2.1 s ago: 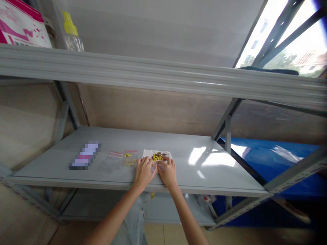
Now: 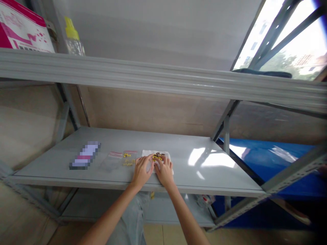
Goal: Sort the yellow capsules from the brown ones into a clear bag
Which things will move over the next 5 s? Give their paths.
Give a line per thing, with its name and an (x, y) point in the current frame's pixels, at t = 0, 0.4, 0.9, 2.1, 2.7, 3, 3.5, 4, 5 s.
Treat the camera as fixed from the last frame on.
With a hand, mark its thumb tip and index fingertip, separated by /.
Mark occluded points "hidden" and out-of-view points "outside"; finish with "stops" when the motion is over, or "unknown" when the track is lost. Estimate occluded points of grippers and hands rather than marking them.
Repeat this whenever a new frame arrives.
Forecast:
small clear zip bag: (149, 166) (137, 164) (151, 166) (153, 169) (146, 165) (142, 162) (142, 160) (153, 168) (151, 167)
left hand: (152, 163)/(153, 156) (140, 150)/(143, 152) (153, 164)/(155, 161) (154, 167)/(157, 165) (151, 160)/(151, 155) (146, 147)/(148, 148) (151, 155)/(151, 152) (154, 167)/(156, 164) (153, 165)/(154, 161)
right hand: (156, 164)/(154, 158) (157, 164)/(155, 160) (157, 165)/(156, 164) (155, 168)/(155, 167) (159, 163)/(158, 160) (157, 165)/(155, 160) (157, 164)/(156, 163) (158, 162)/(157, 162) (156, 164)/(155, 165)

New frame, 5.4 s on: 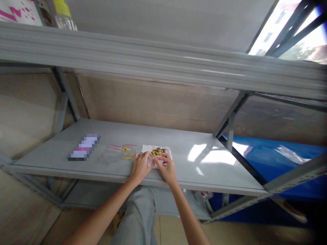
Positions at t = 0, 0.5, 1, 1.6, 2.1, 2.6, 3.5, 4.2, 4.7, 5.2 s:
small clear zip bag: (150, 162) (150, 162) (150, 162) (150, 164) (151, 164) (146, 161) (143, 155) (151, 159) (153, 160) (154, 162)
left hand: (154, 161)/(152, 158) (152, 161)/(153, 158) (150, 162)/(153, 158) (149, 162)/(156, 154) (150, 163)/(156, 159) (152, 156)/(153, 156) (149, 151)/(149, 153) (155, 156)/(156, 154) (156, 157)/(155, 159) (154, 159)/(155, 159)
right hand: (156, 159)/(155, 160) (154, 161)/(154, 161) (153, 162)/(152, 161) (153, 162)/(151, 159) (153, 164)/(151, 162) (159, 157)/(158, 157) (160, 159)/(159, 152) (158, 158)/(158, 157) (161, 157)/(161, 156) (157, 160)/(157, 159)

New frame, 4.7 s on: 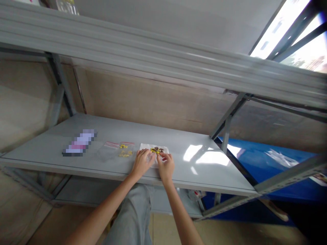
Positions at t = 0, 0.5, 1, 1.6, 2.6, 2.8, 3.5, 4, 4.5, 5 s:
small clear zip bag: (150, 159) (151, 160) (151, 161) (152, 162) (151, 161) (149, 160) (151, 161) (144, 162) (141, 159) (147, 158)
left hand: (154, 155)/(152, 157) (151, 158)/(153, 158) (151, 158)/(153, 158) (152, 159)/(155, 157) (153, 157)/(153, 158) (150, 155)/(149, 155) (152, 159)/(154, 157) (144, 146)/(147, 149) (142, 141)/(148, 144) (151, 154)/(153, 152)
right hand: (158, 155)/(158, 155) (155, 158)/(154, 157) (153, 159)/(153, 158) (153, 160)/(151, 158) (155, 158)/(155, 156) (154, 157)/(155, 157) (154, 158)/(152, 157) (153, 158)/(154, 156) (152, 160)/(154, 158) (156, 159)/(156, 158)

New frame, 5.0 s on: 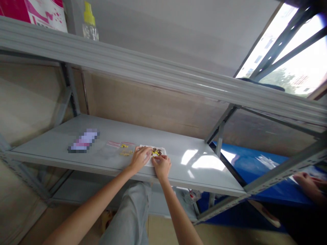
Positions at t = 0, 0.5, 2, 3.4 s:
small clear zip bag: (147, 157) (150, 158) (154, 159) (154, 157)
right hand: (155, 158)/(155, 157) (155, 156)/(156, 156) (156, 156)/(153, 153) (161, 153)/(157, 154)

